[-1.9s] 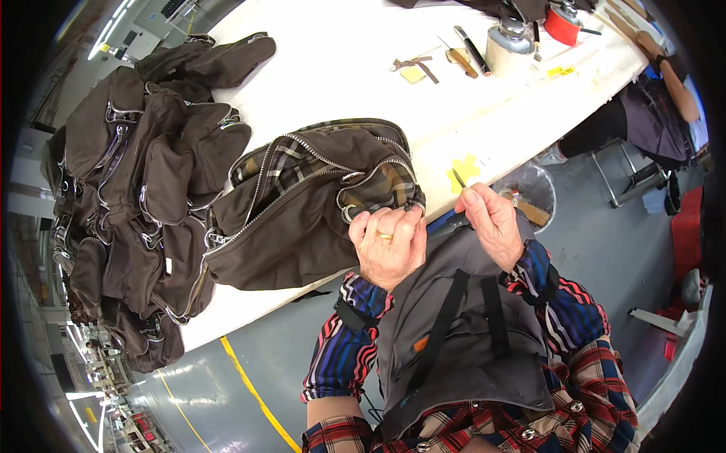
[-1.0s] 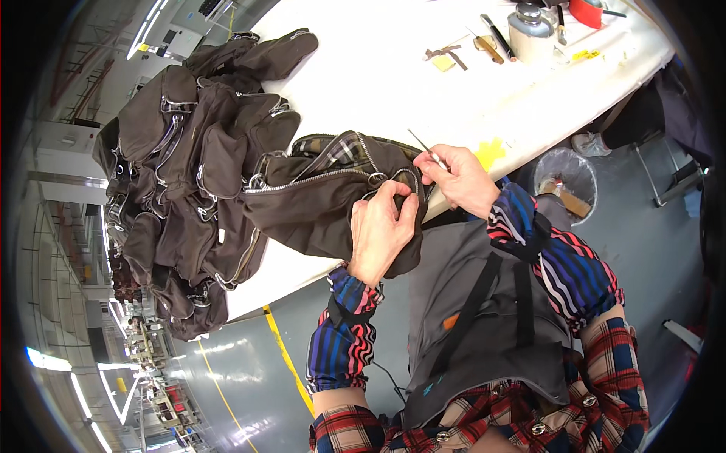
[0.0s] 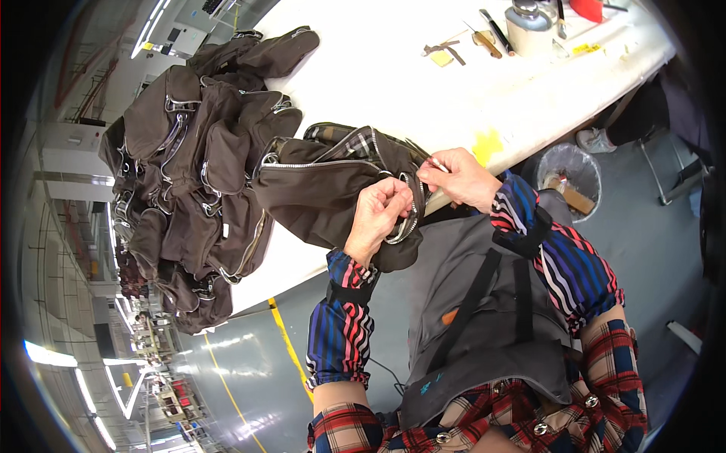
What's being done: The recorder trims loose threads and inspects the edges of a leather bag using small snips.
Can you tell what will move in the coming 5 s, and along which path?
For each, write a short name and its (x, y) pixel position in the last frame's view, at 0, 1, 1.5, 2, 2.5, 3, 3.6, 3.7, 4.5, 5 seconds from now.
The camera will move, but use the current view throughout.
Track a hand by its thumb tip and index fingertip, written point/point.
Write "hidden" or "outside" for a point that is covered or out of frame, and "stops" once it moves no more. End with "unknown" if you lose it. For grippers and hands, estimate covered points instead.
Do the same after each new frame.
dark brown zippered bag with plaid lining: (338, 193) (348, 191) (348, 190) (347, 187) (343, 191) (344, 190) (355, 185) (355, 185) (346, 188) (347, 187)
red-handled thread snips: (438, 164) (455, 193) (454, 192) (447, 192) (471, 189) (474, 189) (469, 190) (469, 186) (443, 198) (446, 195)
left hand: (408, 191)/(410, 198) (416, 191)/(415, 200) (417, 191)/(417, 199) (419, 191)/(418, 196) (407, 190)/(405, 188) (416, 191)/(418, 188) (465, 286)/(460, 289) (445, 234)/(434, 232) (414, 198)/(413, 199) (418, 198)/(417, 199)
right hand: (419, 174)/(422, 182) (456, 203)/(464, 190) (455, 203)/(465, 192) (452, 204)/(459, 198) (470, 198)/(476, 187) (473, 198)/(482, 185) (468, 200)/(477, 186) (469, 197)/(478, 183) (451, 208)/(461, 198) (453, 204)/(461, 195)

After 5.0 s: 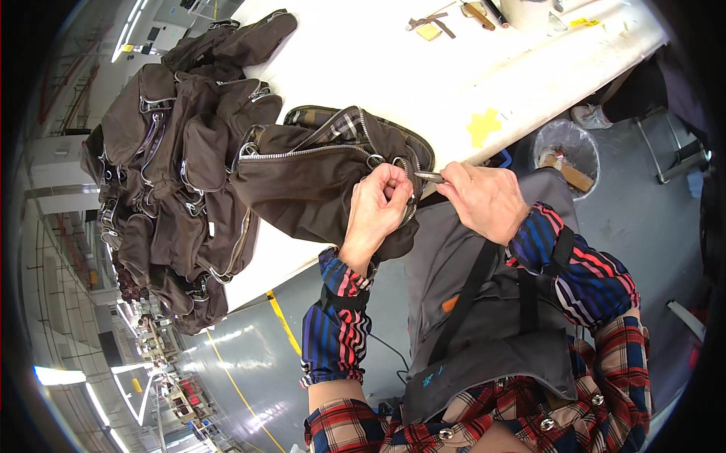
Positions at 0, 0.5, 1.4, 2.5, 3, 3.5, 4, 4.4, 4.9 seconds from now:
dark brown zippered bag with plaid lining: (329, 179) (311, 183) (294, 230) (374, 325) (385, 297) (387, 283) (385, 290) (384, 286) (393, 276)
red-handled thread snips: (438, 178) (455, 67) (453, 89) stops
left hand: (408, 184)/(406, 186) (392, 184)/(389, 184) (445, 262)/(442, 254) (406, 285)/(419, 277) (438, 255)/(450, 249) (437, 248)/(445, 239) (396, 259)/(419, 246) (387, 261)/(410, 242) (465, 259)/(467, 245)
right hand: (446, 189)/(455, 180) (463, 55)/(467, 34) (409, 168)/(412, 174) (421, 280)/(420, 258) (456, 262)/(461, 249) (459, 241)/(464, 234) (452, 251)/(455, 253) (458, 243)/(460, 245) (459, 209)/(462, 217)

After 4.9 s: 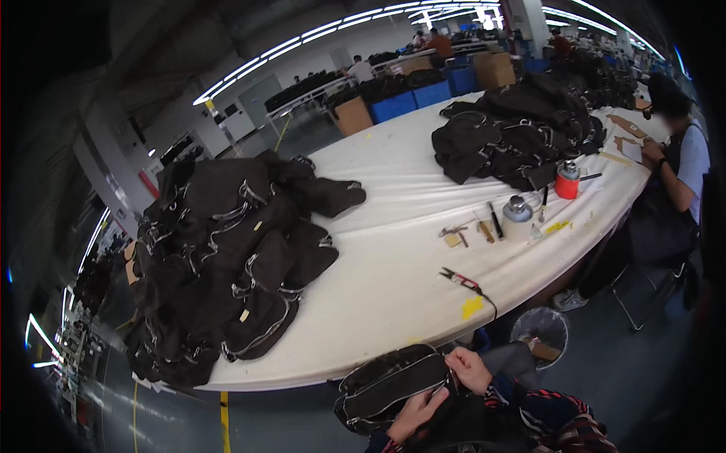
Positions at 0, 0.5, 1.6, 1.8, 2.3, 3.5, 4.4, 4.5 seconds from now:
left hand: (446, 390)/(448, 384) (453, 399)/(451, 402) (437, 399)/(446, 397) (437, 403)/(445, 398) (405, 392)/(422, 386) (387, 401)/(393, 394) (392, 404)/(386, 381) (402, 403)/(400, 384)
right hand: (447, 358)/(448, 365) (447, 360)/(448, 368) (454, 392)/(458, 391) (455, 393)/(458, 395) (446, 380)/(452, 389) (433, 403)/(437, 398) (460, 385)/(463, 381) (459, 385)/(461, 381)

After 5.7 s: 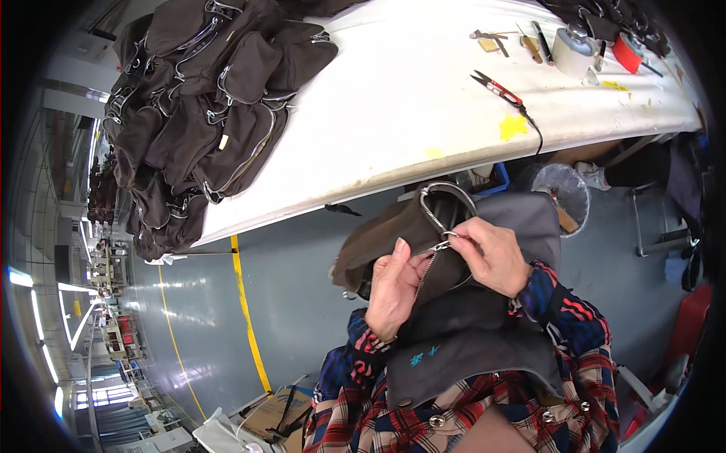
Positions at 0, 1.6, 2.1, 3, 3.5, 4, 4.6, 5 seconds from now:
dark brown zippered bag with plaid lining: (406, 247) (425, 236) (427, 246) (434, 244) (431, 260) (425, 244) (433, 237) (416, 234)
left hand: (397, 242)/(423, 243) (404, 252)/(434, 232) (374, 271)/(392, 282) (447, 252)/(463, 230) (469, 273)/(477, 271) (454, 294)/(459, 273) (472, 273)/(482, 261) (410, 273)/(414, 243)
right hand: (452, 246)/(458, 236) (478, 245)/(478, 253) (502, 251)/(497, 236) (508, 280)/(499, 268) (499, 233)/(500, 233) (489, 283)/(489, 269) (471, 261)/(482, 249) (492, 277)/(494, 257)

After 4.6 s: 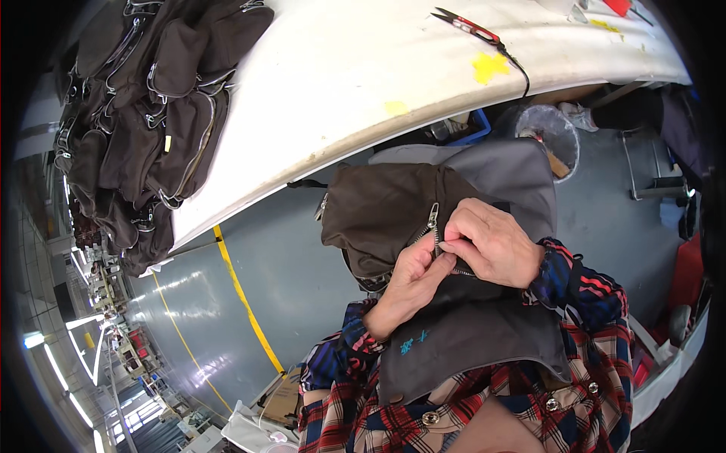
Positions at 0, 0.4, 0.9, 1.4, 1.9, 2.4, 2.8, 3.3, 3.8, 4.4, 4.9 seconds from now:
dark brown zippered bag with plaid lining: (403, 221) (382, 225) (221, 247) (152, 82) (222, 53) (247, 40) (341, 211) (382, 192) (424, 196) (384, 213) (390, 219)
left hand: (453, 256)/(463, 240) (380, 272)/(381, 234) (260, 388)/(194, 296) (161, 266)/(133, 100) (252, 134)/(163, 73) (218, 113)/(186, 75) (271, 121)/(277, 77) (364, 108)/(366, 70) (419, 273)/(387, 199) (334, 234)/(323, 164) (345, 147)/(352, 115)
right hand: (450, 245)/(461, 231) (476, 257)/(477, 232) (366, 325)/(366, 217) (348, 225)/(344, 108) (361, 129)/(358, 89) (389, 68)/(406, 43) (407, 96)/(386, 73) (446, 124)/(428, 123) (476, 136)/(457, 128) (460, 202)/(419, 137) (463, 189)/(420, 147)

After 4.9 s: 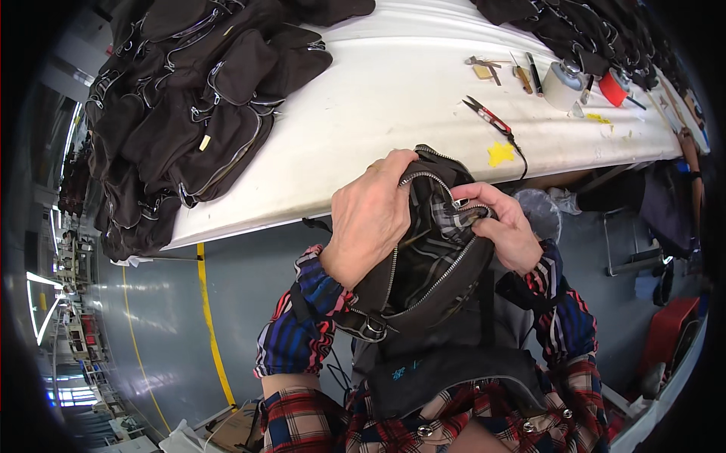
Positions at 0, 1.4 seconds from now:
dark brown zippered bag with plaid lining: (417, 247) (440, 271)
left hand: (397, 181)/(409, 158) (362, 276)/(361, 243)
right hand: (477, 233)/(450, 195) (536, 282)/(538, 242)

